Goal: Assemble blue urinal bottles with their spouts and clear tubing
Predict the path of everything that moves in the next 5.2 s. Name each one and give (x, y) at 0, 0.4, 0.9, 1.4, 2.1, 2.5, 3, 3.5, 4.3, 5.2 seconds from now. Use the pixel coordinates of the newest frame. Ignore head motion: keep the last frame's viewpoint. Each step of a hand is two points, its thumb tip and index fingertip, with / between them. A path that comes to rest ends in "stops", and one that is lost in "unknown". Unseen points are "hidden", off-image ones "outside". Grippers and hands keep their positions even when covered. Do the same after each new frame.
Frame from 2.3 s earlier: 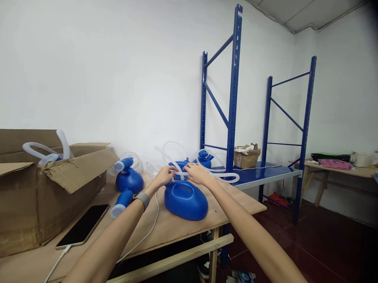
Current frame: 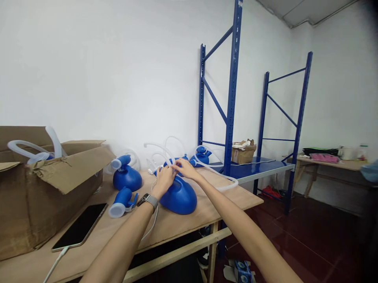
clear corrugated tube: (167, 157) (177, 155) (176, 158) (174, 160) (172, 158) (170, 155) (170, 160) (165, 159) (163, 160) (165, 162)
left hand: (176, 170)/(173, 171) (172, 172)/(173, 167) (171, 170)/(171, 165) (173, 168)/(171, 161) (170, 167)/(166, 160) (173, 167)/(172, 160) (170, 171)/(167, 165) (171, 172)/(166, 166) (135, 147)/(132, 148) (143, 151)/(130, 148)
right hand: (172, 165)/(175, 168) (180, 151)/(180, 155) (181, 153)/(179, 156) (180, 153)/(180, 156) (186, 152)/(183, 155) (183, 152)/(181, 156) (176, 160)/(171, 164) (170, 166)/(169, 165) (175, 175)/(179, 178) (183, 168)/(180, 178)

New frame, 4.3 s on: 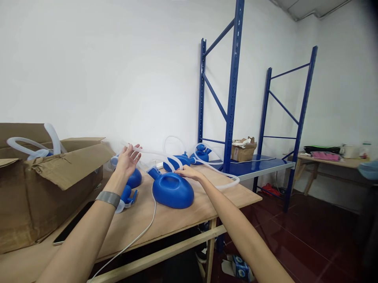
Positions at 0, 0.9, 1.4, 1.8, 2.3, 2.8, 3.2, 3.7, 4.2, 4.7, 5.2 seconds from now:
clear corrugated tube: (162, 157) (164, 160) (164, 163) (163, 166) (164, 167) (165, 164) (160, 165) (163, 167) (164, 165) (168, 166) (169, 165)
left hand: (134, 144)/(130, 145) (142, 149)/(129, 145) (144, 153)/(133, 147) (151, 155)/(143, 146) (152, 158)/(143, 150) (160, 159)/(154, 159) (156, 162)/(150, 162) (155, 166)/(152, 168) (160, 170)/(155, 169) (156, 174)/(153, 172) (148, 177)/(148, 172)
right hand: (174, 172)/(178, 175) (182, 166)/(179, 175) (181, 171)/(181, 177) (179, 172)/(180, 181) (179, 177)/(181, 178) (173, 168)/(173, 165) (166, 164)/(163, 165) (170, 164)/(166, 164) (155, 170)/(156, 168) (155, 172)/(153, 170) (160, 178)/(155, 174)

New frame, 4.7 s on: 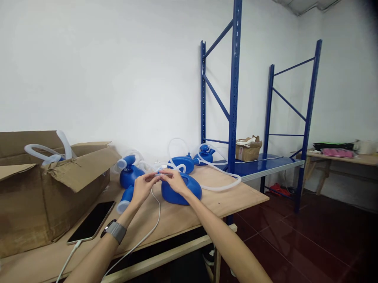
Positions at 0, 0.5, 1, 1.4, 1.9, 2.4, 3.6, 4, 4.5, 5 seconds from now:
blue spout with white cap: (126, 200) (126, 200) (131, 196) (141, 178) (151, 183) (159, 188) (151, 188) (154, 192) stops
left hand: (161, 175)/(158, 174) (153, 179)/(153, 173) (133, 193)/(127, 187) (138, 182)/(135, 176) (149, 186)/(147, 176) (158, 192)/(158, 182) (152, 192)/(147, 183) (154, 197)/(150, 187) (154, 201)/(152, 190) (152, 201)/(152, 191)
right hand: (159, 174)/(158, 171) (164, 180)/(160, 176) (164, 179)/(163, 175) (166, 176)/(165, 174) (170, 173)/(169, 171) (172, 173)/(172, 171) (169, 171)/(166, 174) (169, 173)/(164, 175) (168, 175)/(167, 175) (166, 176)/(165, 175)

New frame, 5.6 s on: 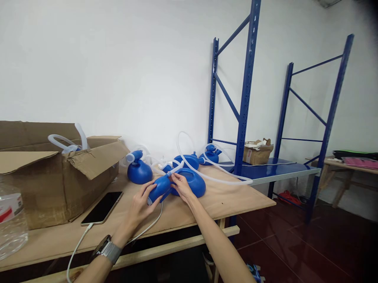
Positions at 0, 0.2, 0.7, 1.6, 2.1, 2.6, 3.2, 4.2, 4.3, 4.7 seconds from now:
clear corrugated tube: (178, 166) (178, 165) (179, 166) (179, 166) (179, 166) (179, 165) (179, 166) (165, 160) (166, 159) (167, 149)
blue spout with white cap: (159, 188) (159, 188) (159, 189) (159, 189) (159, 189) (158, 189) (158, 190) (147, 183) (147, 184) (132, 165)
left hand: (158, 194)/(157, 185) (158, 194)/(156, 185) (158, 194)/(154, 185) (158, 194)/(155, 185) (158, 195)/(155, 186) (158, 195)/(155, 186) (158, 195)/(155, 186) (148, 186)/(139, 181) (148, 186)/(140, 181) (133, 172)/(124, 162)
right hand: (171, 174)/(167, 174) (171, 175)/(167, 177) (172, 172)/(172, 182) (173, 172)/(172, 181) (174, 173)/(172, 181) (173, 174)/(171, 182) (169, 177)/(171, 184) (166, 178)/(164, 187) (175, 174)/(173, 177) (186, 180)/(190, 169)

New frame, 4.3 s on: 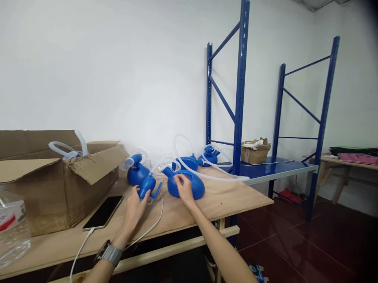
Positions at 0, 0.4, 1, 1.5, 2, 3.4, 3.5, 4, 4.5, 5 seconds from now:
blue urinal bottle: (187, 185) (183, 182) (182, 187) (180, 200) (180, 200) (185, 177) (185, 174) (144, 190) (135, 186) (138, 185)
clear corrugated tube: (165, 161) (165, 151) (180, 174) (171, 171) (154, 170) (151, 143) (151, 142) (116, 157) (121, 152) (130, 150)
blue spout with white cap: (147, 186) (132, 167) (145, 193) (176, 187) (180, 177) (201, 166) (199, 161) (141, 171) (128, 172) (122, 168)
left hand: (148, 188)/(140, 184) (133, 174)/(124, 165) (133, 202)/(144, 194) (164, 199)/(176, 192) (178, 184)/(180, 174) (147, 199)/(140, 177) (148, 200)/(140, 178) (150, 203)/(131, 181) unknown
right hand: (174, 175)/(172, 178) (185, 181)/(189, 170) (182, 185)/(188, 171) (180, 195)/(186, 179) (180, 196)/(186, 181) (204, 175)/(204, 168) (203, 171)/(204, 165) (151, 178)/(152, 173) (136, 187)/(142, 176) (185, 178)/(194, 164)

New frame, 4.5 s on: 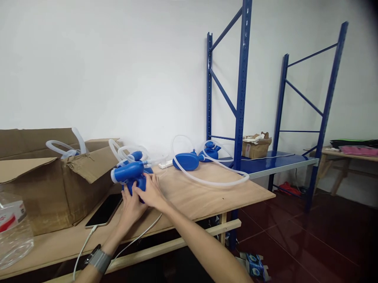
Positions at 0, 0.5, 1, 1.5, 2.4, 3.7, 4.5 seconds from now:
blue urinal bottle: (136, 186) (139, 184) (133, 181) (134, 175) (134, 177) (135, 181) (135, 188)
clear corrugated tube: (120, 151) (129, 148) (149, 162) (151, 159) (151, 161) (147, 161) (150, 163)
blue spout with white cap: (128, 171) (122, 167) (128, 162) (130, 159) (129, 161) (128, 163) (128, 167)
blue urinal bottle: (187, 162) (187, 162) (185, 161) (185, 160) (185, 161) (192, 176) (191, 177)
clear corrugated tube: (225, 185) (225, 185) (234, 184) (238, 190) (236, 190) (213, 252) (209, 237)
right hand: (137, 186)/(143, 174) (187, 175)/(194, 161) (194, 169)/(194, 155) (192, 179)/(187, 167) (188, 163)/(193, 155) (203, 188)/(196, 171) (192, 158)/(193, 155)

